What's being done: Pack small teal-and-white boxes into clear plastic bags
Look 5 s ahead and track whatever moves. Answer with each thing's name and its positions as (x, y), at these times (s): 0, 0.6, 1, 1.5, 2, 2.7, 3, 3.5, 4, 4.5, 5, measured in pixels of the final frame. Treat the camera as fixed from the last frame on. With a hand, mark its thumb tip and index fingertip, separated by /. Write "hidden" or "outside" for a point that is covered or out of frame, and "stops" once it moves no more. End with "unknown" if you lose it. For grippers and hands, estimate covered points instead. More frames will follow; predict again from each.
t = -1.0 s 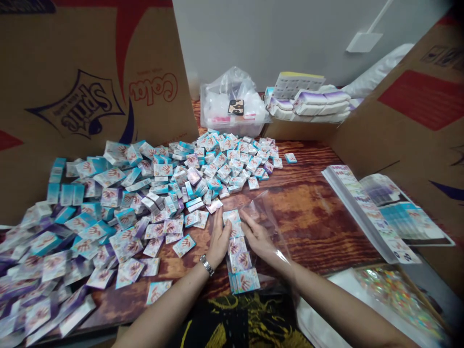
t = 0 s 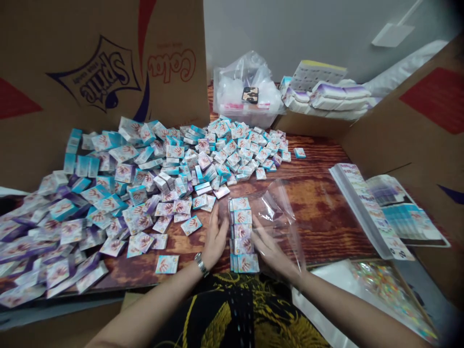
clear plastic bag: (277, 227) (267, 226) (266, 227) (266, 228) (252, 242) (245, 240) (257, 243) (259, 242) (260, 244) (261, 247) (271, 248)
stack of small teal, purple and white boxes: (242, 236) (240, 236) (241, 236) (242, 234) (247, 232) (251, 231) (261, 230) (263, 230) (266, 231) stops
left hand: (225, 219)/(219, 204) (241, 258)/(230, 231) (243, 267)/(235, 233) (240, 264)/(229, 230) (241, 260)/(225, 225) (238, 213)/(232, 199) (248, 218)/(251, 208) (250, 211)/(245, 207) (251, 216)/(250, 213) (249, 214)/(246, 215) (251, 227)/(259, 195)
right hand: (252, 233)/(251, 215) (249, 244)/(242, 241) (249, 256)/(252, 250) (263, 240)/(265, 233) (262, 228)/(259, 231) (258, 201)/(254, 194) (255, 201)/(253, 191) (258, 201)/(255, 192) (258, 201)/(254, 192) (260, 202)/(253, 195) (255, 209)/(250, 201)

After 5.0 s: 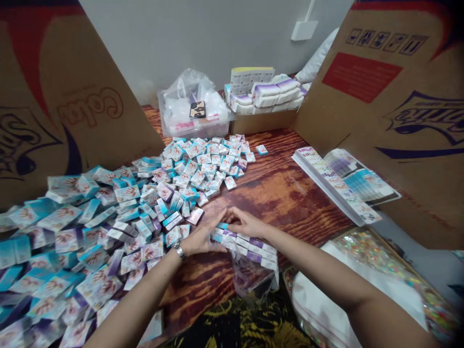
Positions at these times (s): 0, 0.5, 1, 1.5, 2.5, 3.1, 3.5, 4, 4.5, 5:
clear plastic bag: (252, 265) (255, 254) (252, 243) (239, 220) (233, 214) (232, 217) (237, 222) (245, 230) (248, 230) (247, 222)
stack of small teal, purple and white boxes: (245, 246) (244, 239) (243, 234) (232, 221) (225, 221) stops
left hand: (227, 250)/(228, 211) (227, 250)/(225, 211) (229, 252)/(228, 227) (230, 242)/(217, 230) (221, 255)/(218, 233) (231, 255)/(218, 232) (227, 251)/(214, 230) stops
right hand: (228, 227)/(223, 218) (230, 226)/(229, 227) (242, 218)/(239, 216) (245, 253)/(244, 244) (234, 251)/(228, 236) (235, 244)/(227, 235) (254, 237)/(248, 231) (262, 226)/(265, 225) (257, 230)/(254, 225) (244, 235)/(233, 234)

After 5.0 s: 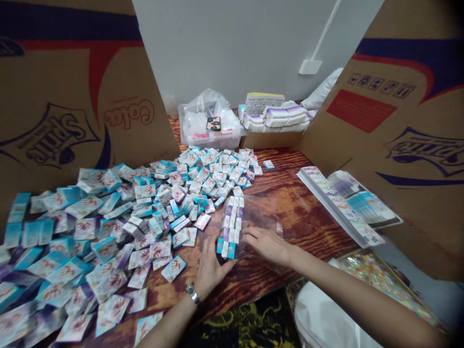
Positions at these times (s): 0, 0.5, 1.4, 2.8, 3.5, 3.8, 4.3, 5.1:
clear plastic bag: (254, 230) (256, 225) (254, 227) (251, 223) (250, 220) (251, 221) (253, 224) (251, 242)
left hand: (233, 258)/(220, 233) (227, 254)/(222, 233) (220, 234)/(220, 238) (219, 236)/(217, 240) (227, 254)/(222, 237) (228, 258)/(221, 235) (227, 249)/(221, 236) (225, 254)/(218, 240)
right hand: (250, 243)/(239, 241) (235, 240)/(227, 235) (226, 237)/(226, 227) (226, 239)/(227, 230) (227, 235)/(226, 228) (227, 242)/(227, 227) (228, 237)/(228, 230) (228, 241)/(221, 238)

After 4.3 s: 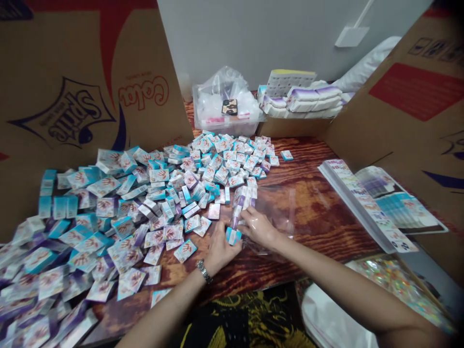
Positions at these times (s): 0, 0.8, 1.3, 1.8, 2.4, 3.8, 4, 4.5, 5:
clear plastic bag: (267, 217) (265, 234) (260, 236) (260, 236) (263, 240) (243, 242) (243, 239) stops
stack of small teal, purple and white boxes: (240, 216) (242, 220) (243, 222) (244, 220) (242, 220) (243, 243) stops
left hand: (238, 239)/(233, 225) (237, 243)/(230, 229) (236, 249)/(231, 233) (235, 239)/(227, 216) (232, 237)/(225, 216) (219, 254)/(218, 253) (212, 248)/(214, 244) (208, 239)/(208, 251) (203, 236)/(209, 237)
right hand: (239, 226)/(240, 220) (240, 231)/(233, 227) (240, 229)/(231, 223) (239, 230)/(228, 218) (312, 208)/(300, 194) (273, 231)/(276, 233) (273, 228)/(275, 230) (274, 220)/(270, 224) (278, 221)/(276, 219)

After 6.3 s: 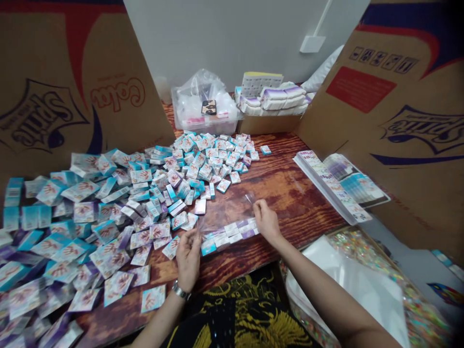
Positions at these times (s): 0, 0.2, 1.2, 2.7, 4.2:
clear plastic bag: (228, 226) (226, 226) (232, 219) (235, 218) (230, 226)
left hand: (200, 234)/(199, 231) (194, 242)/(182, 230) (240, 249)/(251, 232) (233, 242)/(248, 229) (210, 225)/(199, 215)
right hand: (255, 206)/(254, 208) (254, 207)/(252, 208) (254, 207)/(252, 210) (253, 207)/(258, 199) (254, 209)/(252, 198)

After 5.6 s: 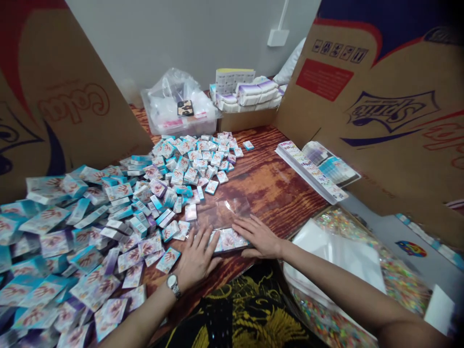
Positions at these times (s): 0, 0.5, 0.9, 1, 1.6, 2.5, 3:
clear plastic bag: (225, 222) (225, 223) (222, 226) (223, 227) (227, 229) (225, 238) (225, 237)
left hand: (220, 256)/(221, 234) (211, 252)/(219, 237) (193, 243)/(181, 230) (197, 238)/(188, 230) (196, 244)/(194, 248) (194, 247)/(192, 244) (193, 244)/(193, 240)
right hand: (243, 255)/(234, 227) (249, 245)/(241, 228) (256, 218)/(257, 224) (251, 217)/(254, 225) (260, 221)/(261, 222) (257, 226)/(252, 227) (254, 221)/(249, 223)

